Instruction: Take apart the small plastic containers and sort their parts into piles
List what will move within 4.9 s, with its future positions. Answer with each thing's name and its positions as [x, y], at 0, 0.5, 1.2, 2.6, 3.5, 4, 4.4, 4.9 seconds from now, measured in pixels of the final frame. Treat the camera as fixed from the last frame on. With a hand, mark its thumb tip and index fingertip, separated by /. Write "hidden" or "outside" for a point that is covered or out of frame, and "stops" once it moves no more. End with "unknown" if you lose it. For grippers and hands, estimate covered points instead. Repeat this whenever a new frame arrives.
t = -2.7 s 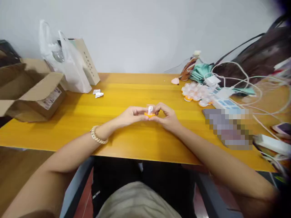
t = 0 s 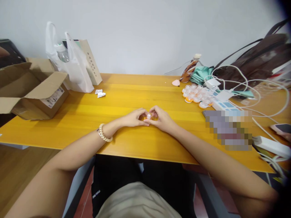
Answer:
clear plastic dome cover: [149, 116] [149, 115] [150, 115] [167, 100] [167, 89] stops
small printed white cutout: [149, 116] [149, 116] [150, 116] [149, 117] [149, 117] [150, 117] [159, 108] [154, 107]
left hand: [150, 125]/[148, 119] [150, 125]/[149, 119] [150, 124]/[149, 118] [150, 124]/[148, 118] [150, 124]/[148, 119] [151, 124]/[146, 119] [150, 125]/[146, 119] [153, 131]/[148, 121]
right hand: [146, 120]/[149, 113] [147, 119]/[149, 112] [147, 122]/[149, 110] [166, 101]/[169, 97] [164, 94]/[167, 90] [145, 118]/[151, 120] [150, 110]/[152, 115] [150, 109]/[151, 107]

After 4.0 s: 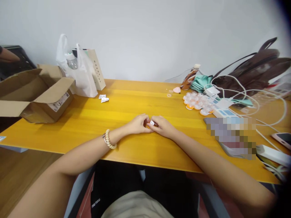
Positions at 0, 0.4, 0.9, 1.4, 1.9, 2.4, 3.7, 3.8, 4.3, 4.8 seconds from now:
small printed white cutout: [152, 123] [161, 114] [155, 113] [154, 115] [155, 115] [155, 117] [152, 116] stops
left hand: [152, 130]/[148, 125] [152, 131]/[148, 125] [155, 137]/[150, 127] [151, 118]/[151, 117] [152, 119]/[153, 119] [153, 121]/[155, 120] [150, 115]/[150, 115] [150, 115]/[150, 115] [150, 114]/[150, 114] [152, 118]/[153, 108]
right hand: [147, 124]/[153, 126] [152, 116]/[154, 121] [152, 115]/[152, 113] [151, 118]/[153, 113] [153, 119]/[154, 114] [156, 119]/[151, 114] [153, 116]/[152, 115] [153, 116]/[151, 116] [154, 115]/[151, 114] [152, 117]/[151, 113]

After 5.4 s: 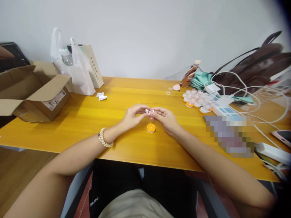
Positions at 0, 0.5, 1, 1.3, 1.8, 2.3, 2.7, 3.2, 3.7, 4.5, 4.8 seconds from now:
small printed white cutout: [152, 112] [152, 113] [158, 108] [160, 105] [157, 105] stops
small printed white cutout: hidden hidden [146, 109] [142, 107] [144, 109] [148, 112] [148, 111] [148, 113] [149, 114] [149, 111] [151, 111]
small printed white cutout: [147, 111] [150, 113] [146, 109] [142, 107] [144, 109] [148, 112] [148, 111] [148, 113] [148, 114] [147, 111] [143, 108]
left hand: [150, 114]/[151, 110] [150, 115]/[155, 110] [146, 111]/[151, 104] [143, 109]/[147, 102] [144, 112]/[148, 105] [147, 113]/[149, 104] [149, 112]/[148, 107] [148, 114]/[151, 115] [149, 115]/[150, 116] [149, 113]/[150, 109] [145, 110]/[145, 108]
right hand: [151, 114]/[150, 111] [151, 112]/[154, 112] [158, 107]/[160, 109] [161, 104]/[165, 104] [160, 106]/[158, 104] [154, 109]/[153, 107] [148, 113]/[149, 112] [148, 113]/[151, 114] [150, 111]/[152, 113] [147, 115]/[148, 112] [150, 109]/[150, 110]

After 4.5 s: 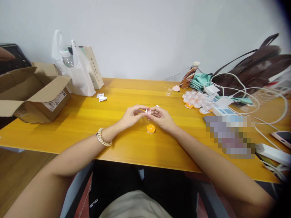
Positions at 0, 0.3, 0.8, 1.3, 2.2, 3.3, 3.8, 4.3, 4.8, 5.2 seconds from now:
orange plastic disc: [151, 128] [151, 128] [151, 128] [151, 128] [151, 128] [151, 128] [151, 122] [149, 98] stops
small printed white cutout: [149, 112] [151, 112] [156, 106] [154, 107] [151, 109] stops
small printed white cutout: [147, 112] [143, 109] [144, 110] [145, 110] [176, 106] [174, 108] stops
left hand: [149, 114]/[150, 110] [145, 110]/[144, 109] [146, 111]/[146, 110] [146, 111]/[147, 109] [147, 114]/[149, 114] [150, 134]/[150, 126] [152, 126]/[151, 120] [149, 104]/[148, 100] [149, 96]/[148, 93] [150, 120]/[152, 119]
right hand: [147, 116]/[148, 112] [150, 110]/[150, 111] [156, 106]/[155, 105] [148, 109]/[148, 108] [177, 106]/[178, 109] [151, 135]/[152, 125] [151, 128]/[152, 123] stops

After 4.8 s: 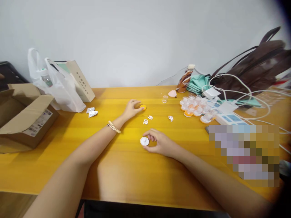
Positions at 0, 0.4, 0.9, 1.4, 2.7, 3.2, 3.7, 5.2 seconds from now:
left hand: [142, 107]/[141, 103] [142, 140]/[145, 137] [144, 144]/[143, 143] [145, 146]/[143, 146] [146, 144]/[147, 144] [145, 143]/[144, 145] [130, 127]/[128, 129] [141, 143]/[142, 142]

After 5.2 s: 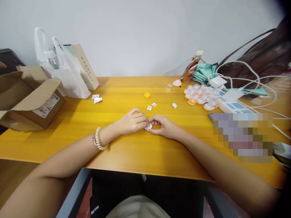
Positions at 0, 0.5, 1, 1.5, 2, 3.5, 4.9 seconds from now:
white round plastic base: [149, 127] [150, 126] [149, 126] [148, 126] [148, 126] [148, 125] [128, 96]
left hand: [146, 125]/[146, 125] [146, 125]/[146, 127] [147, 125]/[145, 126] [134, 110]/[132, 111] [118, 109]/[117, 110] [128, 113]/[128, 114] [137, 105]/[140, 104]
right hand: [148, 130]/[149, 126] [148, 130]/[150, 126] [148, 130]/[150, 125] [148, 130]/[149, 125] [149, 130]/[149, 125] [148, 129]/[148, 125] [153, 118]/[150, 115]

